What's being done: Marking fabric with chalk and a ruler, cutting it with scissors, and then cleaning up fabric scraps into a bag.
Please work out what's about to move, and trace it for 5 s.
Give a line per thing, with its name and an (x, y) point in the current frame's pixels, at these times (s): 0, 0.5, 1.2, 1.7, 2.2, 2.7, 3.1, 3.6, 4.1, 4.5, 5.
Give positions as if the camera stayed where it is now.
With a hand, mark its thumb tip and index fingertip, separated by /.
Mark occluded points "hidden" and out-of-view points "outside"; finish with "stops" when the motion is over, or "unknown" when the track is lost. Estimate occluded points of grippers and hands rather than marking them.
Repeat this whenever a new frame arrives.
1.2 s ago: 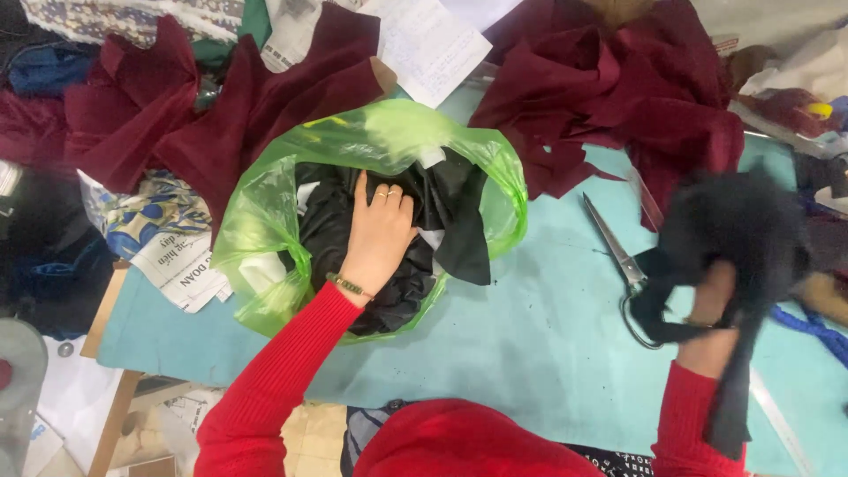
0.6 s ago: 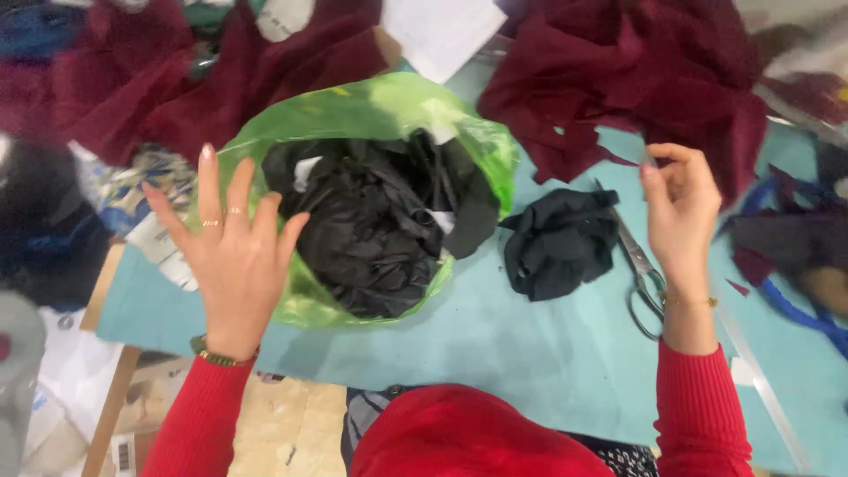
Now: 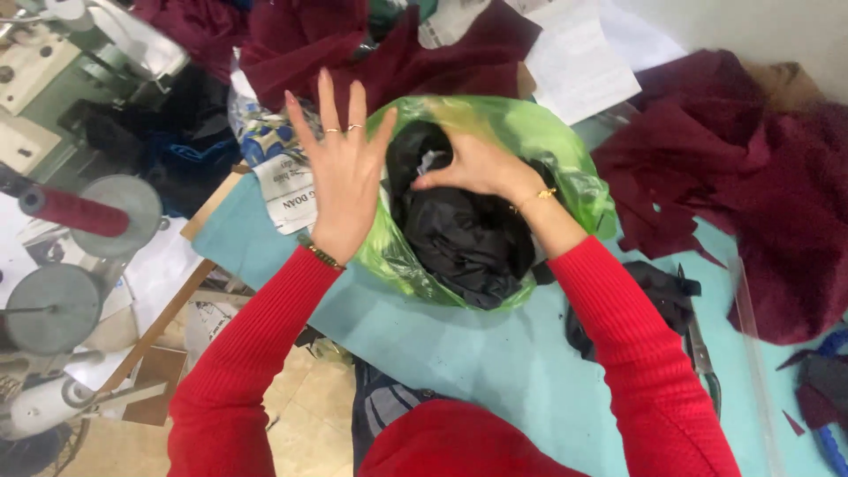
green plastic bag: (484, 199) (489, 223) (512, 232) (490, 223) (513, 225) (507, 219) (500, 207) (521, 209) (520, 211) (505, 200) (502, 194)
crumpled shiny black fabric: (466, 236) (497, 274) (505, 282) (511, 295) (564, 344) (564, 327) (561, 280) (573, 335) (585, 315) (577, 269) (577, 276)
white fabric piece: (432, 162) (432, 162) (432, 162) (456, 221) (543, 267) (488, 279) (468, 279) (543, 281) (591, 270) (557, 197) (518, 206)
left hand: (378, 134)/(386, 117) (403, 158)/(396, 165) (437, 176)/(429, 184) (413, 178)/(418, 174) (450, 170)/(476, 165) (399, 225)/(430, 192) (386, 212)/(410, 189) (395, 216)/(471, 192) (414, 224)/(471, 215) (458, 258)/(468, 263) (453, 250)/(460, 238)
right hand: (409, 186)/(418, 109) (483, 262)/(497, 249) (481, 220)/(480, 203) (498, 257)/(480, 228) (594, 316)/(592, 303) (521, 345)/(539, 298) (452, 271)/(442, 228) (512, 231)/(504, 191) (531, 244)/(533, 212) (538, 189)/(546, 160) (563, 194)/(579, 158)

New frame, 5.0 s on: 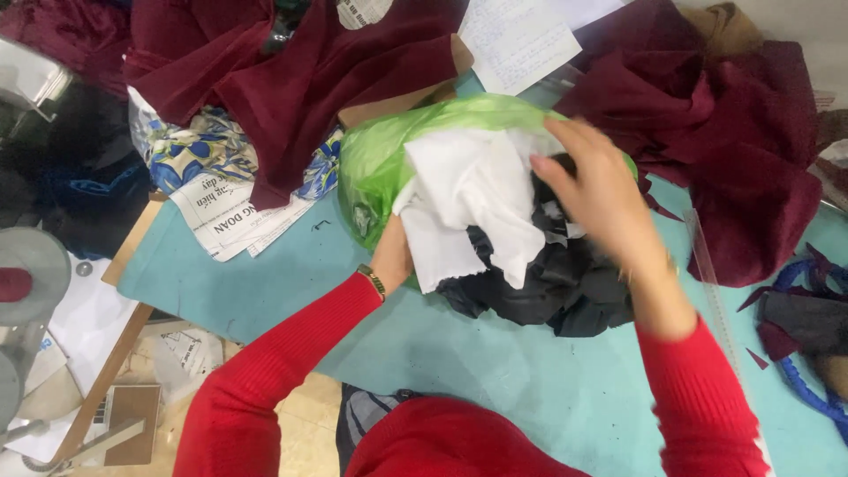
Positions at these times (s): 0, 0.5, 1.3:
green plastic bag: (457, 179) (440, 190) (445, 192)
crumpled shiny black fabric: (541, 265) (524, 192) (522, 173)
white fabric piece: (470, 199) (484, 130) (464, 111)
left hand: (415, 248)/(420, 233) (429, 249)/(420, 245) (469, 254)/(476, 229)
right hand: (516, 181)/(527, 138) (508, 159)/(508, 163) (488, 142)/(483, 146)

